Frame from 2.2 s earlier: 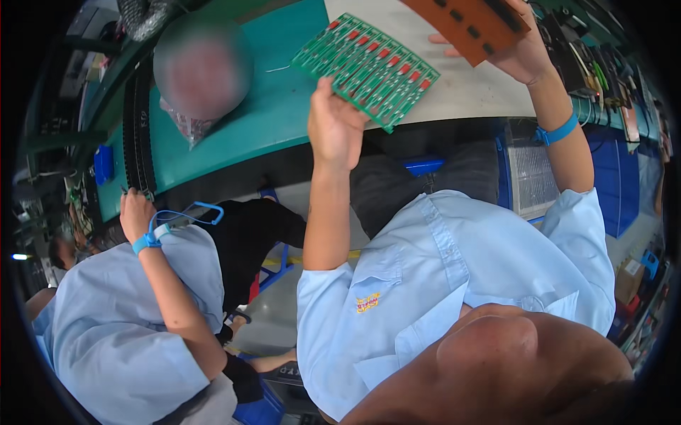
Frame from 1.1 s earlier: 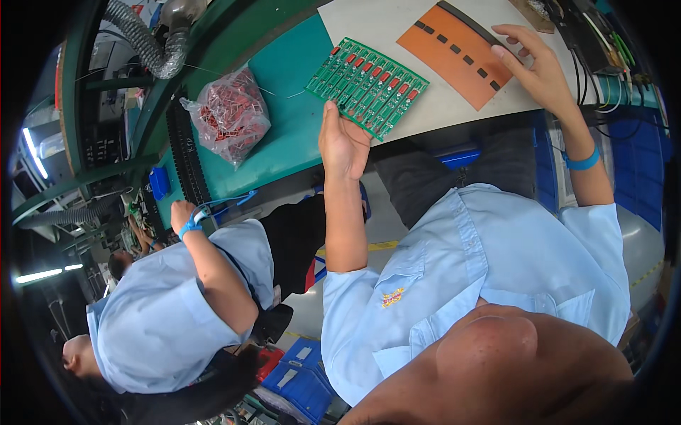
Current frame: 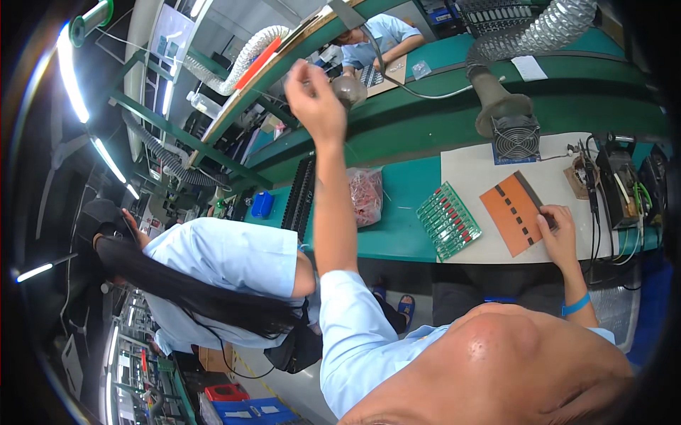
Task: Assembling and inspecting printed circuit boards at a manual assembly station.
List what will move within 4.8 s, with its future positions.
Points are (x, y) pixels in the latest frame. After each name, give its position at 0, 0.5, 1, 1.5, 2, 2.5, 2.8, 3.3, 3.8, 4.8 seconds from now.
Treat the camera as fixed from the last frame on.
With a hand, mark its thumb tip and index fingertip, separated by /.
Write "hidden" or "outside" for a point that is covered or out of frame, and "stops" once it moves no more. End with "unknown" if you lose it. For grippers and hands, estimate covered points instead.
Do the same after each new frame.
tan board with black strips: hidden hidden (277, 46) (295, 78) (439, 177) (448, 190) (458, 196) (453, 194) (449, 186) (443, 177)
black foam strip: hidden hidden hidden (297, 90) (439, 205) (449, 212) (465, 224) stops
left hand: (317, 71)/(306, 64) (317, 72)/(330, 78) (288, 81)/(299, 80) (271, 118)/(280, 113) (401, 209)/(413, 206) (412, 218)/(426, 216) (436, 234)/(444, 227) (443, 238)/(446, 227) stops
right hand: (542, 219)/(543, 211) (540, 221)/(541, 215) (544, 219)/(543, 207) (550, 206)/(545, 197) (553, 204)/(548, 196) (542, 197)/(538, 184) (502, 231)/(500, 217) (499, 227)/(502, 222) (502, 222)/(506, 219) (503, 221)/(503, 214)

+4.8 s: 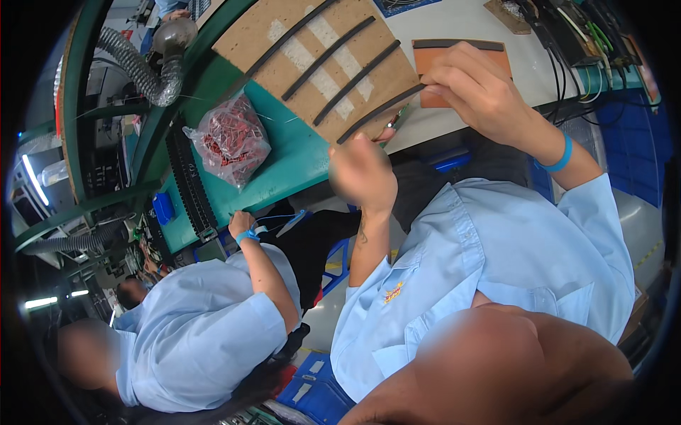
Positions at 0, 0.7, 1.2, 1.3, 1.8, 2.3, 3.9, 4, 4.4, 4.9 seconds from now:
tan board with black strips: (319, 62) (305, 94) (310, 90) (310, 91) (313, 91) (313, 92) (318, 99) (319, 98) (313, 93) (172, 56)
black foam strip: (380, 109) (453, 48) (451, 48) (452, 48) (452, 50) (450, 49) (456, 47) (456, 47) (449, 50) (449, 50)
left hand: (358, 139)/(349, 125) (312, 144)/(313, 131) (317, 142)/(317, 130) (318, 143)/(317, 130) (319, 143)/(320, 131) (317, 146)/(318, 133) (324, 157)/(322, 141) (324, 156)/(322, 140) (323, 157)/(325, 143) (192, 129)/(199, 102)
right hand: (434, 85)/(431, 76) (491, 54)/(488, 49) (485, 53)/(480, 47) (485, 52)/(480, 45) (488, 50)/(483, 42) (473, 50)/(470, 48) (465, 41)/(462, 35) (466, 41)/(463, 35) (479, 48)/(472, 42) (457, 61)/(445, 49)

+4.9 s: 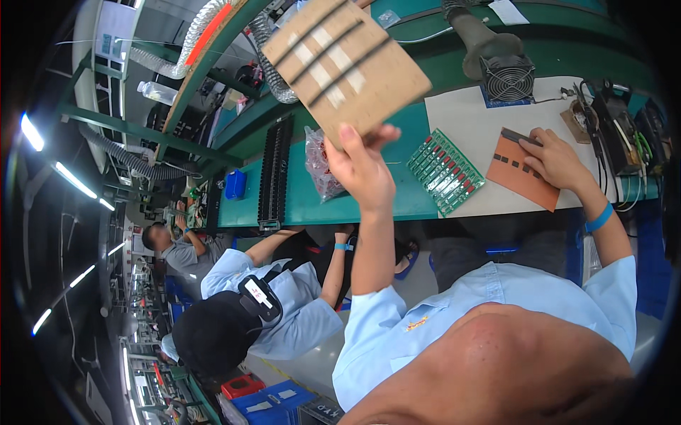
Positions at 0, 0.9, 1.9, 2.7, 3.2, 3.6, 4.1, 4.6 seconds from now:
left hand: (339, 125)/(348, 109) (201, 8)/(213, 0) (261, 19)/(286, 13) (516, 162)/(509, 143) (510, 151)/(506, 142) (497, 185)/(494, 163) (416, 211)/(407, 196) (434, 204)/(438, 189)
right hand: (533, 157)/(527, 144) (544, 160)/(543, 150) (553, 173)/(548, 159) (544, 170)/(542, 156) (551, 172)/(548, 160) (553, 170)/(551, 158) (482, 175)/(481, 174) (496, 181)/(489, 183)

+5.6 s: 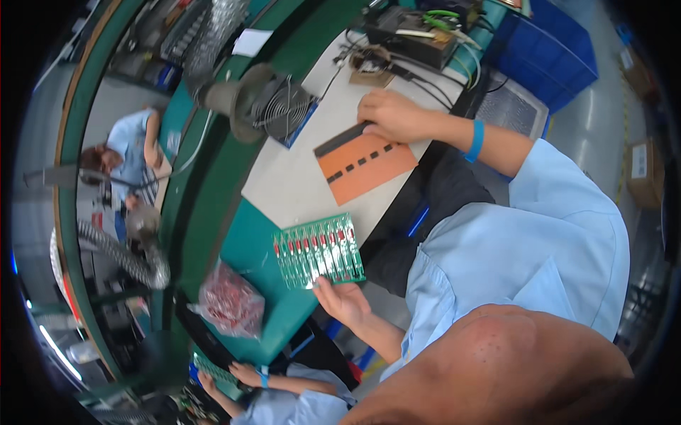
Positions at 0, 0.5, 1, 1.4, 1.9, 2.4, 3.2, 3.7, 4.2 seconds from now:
green circuit board panel: (317, 252) (309, 252) (312, 247) (320, 241) (318, 251) (322, 249) (390, 250) (347, 263) (334, 255)
orange plate with metal back: (365, 161) (342, 132) (378, 157) (370, 131) (349, 151) (376, 116) (376, 116) (375, 119) (348, 178)
left hand: (320, 279)/(311, 263) (310, 281)/(304, 265) (316, 277)/(309, 266) (322, 266)/(317, 249) (335, 267)/(323, 249) (357, 259)/(329, 249) (340, 287)/(385, 199) (331, 313)/(324, 226) (353, 283)/(328, 209)
right hand: (372, 126)/(369, 118) (371, 138)/(364, 131) (418, 199)/(384, 167) (407, 186)/(370, 152) (392, 211)/(356, 178) (399, 213)/(378, 189) (388, 175)/(368, 166) (403, 165)/(374, 131) (392, 231)/(345, 206)

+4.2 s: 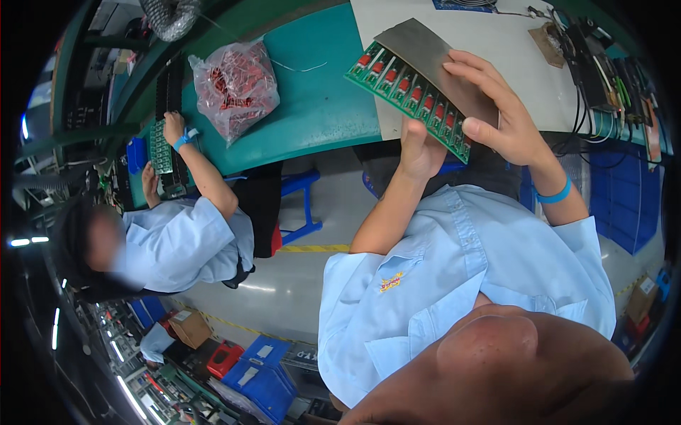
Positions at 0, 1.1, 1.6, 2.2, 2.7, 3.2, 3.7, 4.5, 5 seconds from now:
green circuit board panel: (410, 96) (422, 81) (433, 61) (403, 40) (407, 38) (428, 38) (446, 43) (462, 52) (462, 53)
orange plate with metal back: (438, 70) (438, 58) (440, 43) (413, 30) (415, 30) (428, 36) (432, 18) (409, 23) (407, 25)
left hand: (406, 129)/(422, 67) (425, 103)/(439, 52) (415, 60)/(446, 27) (381, 28)/(420, 9) (397, 31)/(427, 12) (467, 93)/(416, 17) (479, 114)/(426, 19) (479, 102)/(440, 28) unknown
right hand: (464, 125)/(449, 74) (463, 105)/(438, 60) (462, 68)/(434, 37) (431, 42)/(412, 23) (436, 50)/(420, 20) (468, 77)/(438, 39) (523, 93)/(441, 56) (510, 89)/(450, 56) (493, 84)/(453, 56)

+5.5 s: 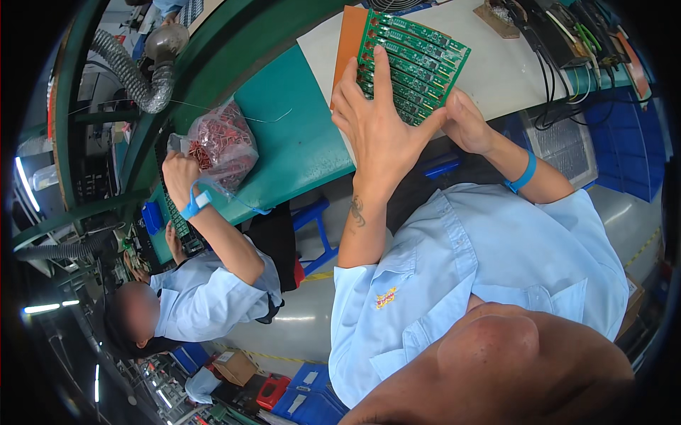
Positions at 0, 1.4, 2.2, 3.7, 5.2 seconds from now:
green circuit board panel: (411, 69) (389, 86) (365, 109) (400, 131) (361, 128)
orange plate with metal back: (359, 48) (374, 55) (355, 80) (383, 104) (343, 98)
left hand: (441, 112)/(383, 53) (435, 130)/(363, 62) (422, 140)/(342, 88) (426, 136)/(377, 113) (404, 124)/(340, 113)
right hand: (446, 97)/(406, 74) (428, 157)/(391, 87) (413, 185)/(378, 90) (439, 201)/(397, 108) (413, 188)/(372, 98)

